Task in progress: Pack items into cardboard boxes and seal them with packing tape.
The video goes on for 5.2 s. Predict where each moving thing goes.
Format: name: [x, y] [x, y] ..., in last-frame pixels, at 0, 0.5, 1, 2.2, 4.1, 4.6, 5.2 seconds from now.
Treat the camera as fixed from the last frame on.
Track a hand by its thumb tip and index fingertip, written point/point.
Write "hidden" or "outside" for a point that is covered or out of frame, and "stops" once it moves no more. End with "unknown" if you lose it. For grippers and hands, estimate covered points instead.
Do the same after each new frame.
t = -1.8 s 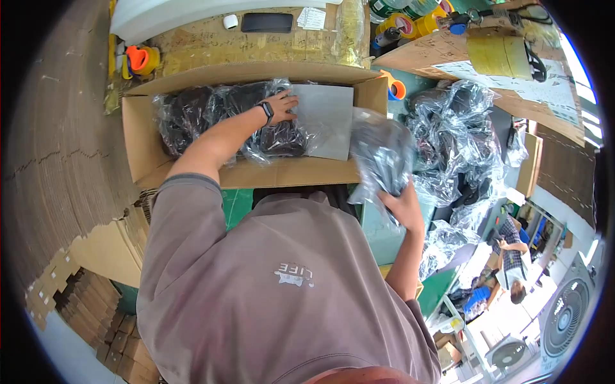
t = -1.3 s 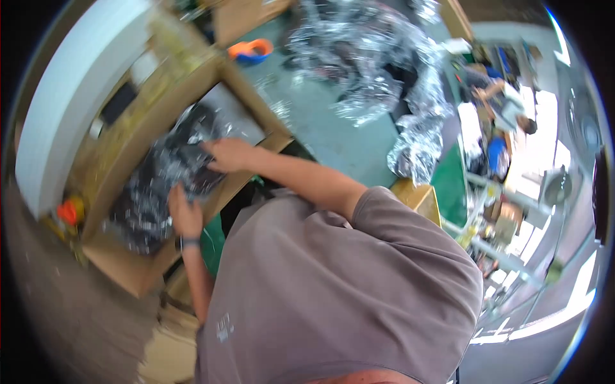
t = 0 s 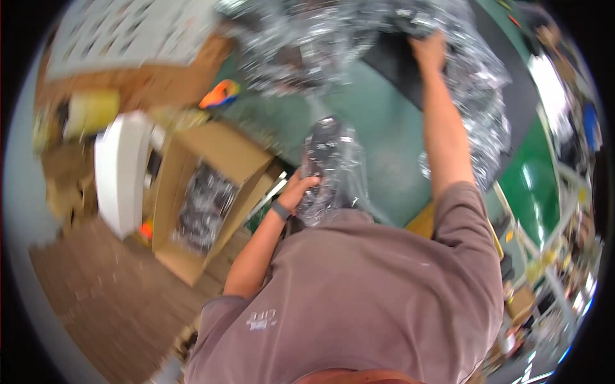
black bicycle saddle in plastic bag: [329, 163] [208, 180] [240, 151] [223, 167] hidden hidden hidden
black bicycle saddle in plastic bag: [423, 27] [357, 142] [335, 117] [312, 125] stops
long cardboard box: [209, 200] [209, 200] [209, 200] [209, 200] [209, 193] [211, 219] [212, 210]
orange and blue tape dispenser: [220, 94] [220, 94] [220, 94] [220, 94] [216, 94] [178, 189] [230, 234]
left hand: [316, 179]/[318, 169] [188, 186]/[189, 174] [232, 142]/[235, 140] [196, 209]/[188, 211] [196, 215]/[176, 200] [207, 232]/[179, 216] [200, 217]/[179, 201]
right hand: [411, 38]/[439, 31] [350, 182]/[368, 161] [328, 159]/[349, 133] [206, 159]/[220, 128] [219, 106]/[222, 103] [164, 193]/[168, 181] [235, 241]/[236, 231]

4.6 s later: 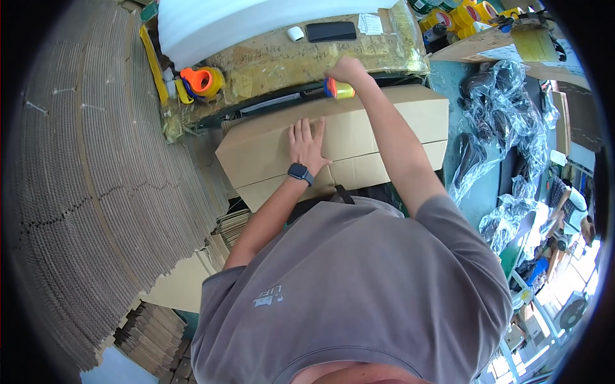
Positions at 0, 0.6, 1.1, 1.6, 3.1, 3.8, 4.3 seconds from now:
long cardboard box: [334, 149] [324, 139] [331, 128] [324, 142] [323, 152] [336, 141] [330, 138]
orange and blue tape dispenser: [337, 87] [353, 181] [421, 178] [435, 202] [263, 159] [407, 137] [434, 137]
left hand: [327, 160]/[318, 115] [313, 137]/[302, 98] [302, 157]/[284, 141] [305, 150]/[281, 145] [219, 153]/[214, 159] [381, 129]/[360, 117] [362, 132]/[343, 116]
right hand: [321, 74]/[333, 69] [349, 191]/[355, 181] [422, 165]/[427, 159] [426, 194]/[424, 168] [277, 170]/[270, 158] [412, 150]/[408, 139] [438, 150]/[431, 140]

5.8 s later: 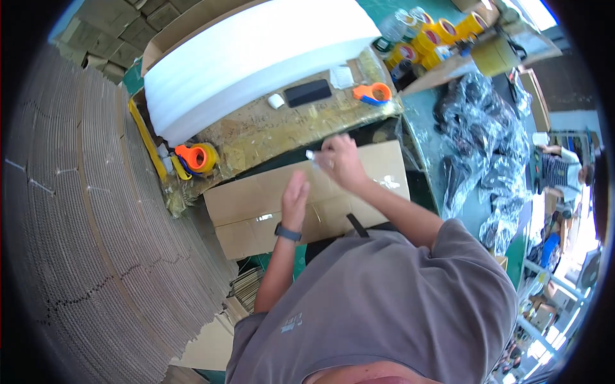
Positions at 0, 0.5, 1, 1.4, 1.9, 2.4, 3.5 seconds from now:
white label sticker: [312, 156] [402, 205] [429, 203] [448, 190] [404, 184] [403, 197] hidden
yellow label backing paper: hidden hidden hidden [459, 181] [420, 172] hidden hidden
left hand: [302, 184]/[298, 173] [403, 201]/[404, 201] [430, 193]/[425, 194] [452, 185]/[445, 183] [405, 192]/[402, 194] [400, 201]/[399, 197] [351, 231]/[345, 222]
right hand: [324, 155]/[323, 151] [420, 198]/[414, 199] [444, 203]/[443, 206] [457, 193]/[459, 196] [430, 172]/[428, 171] [403, 163]/[404, 158] [390, 137]/[388, 138]

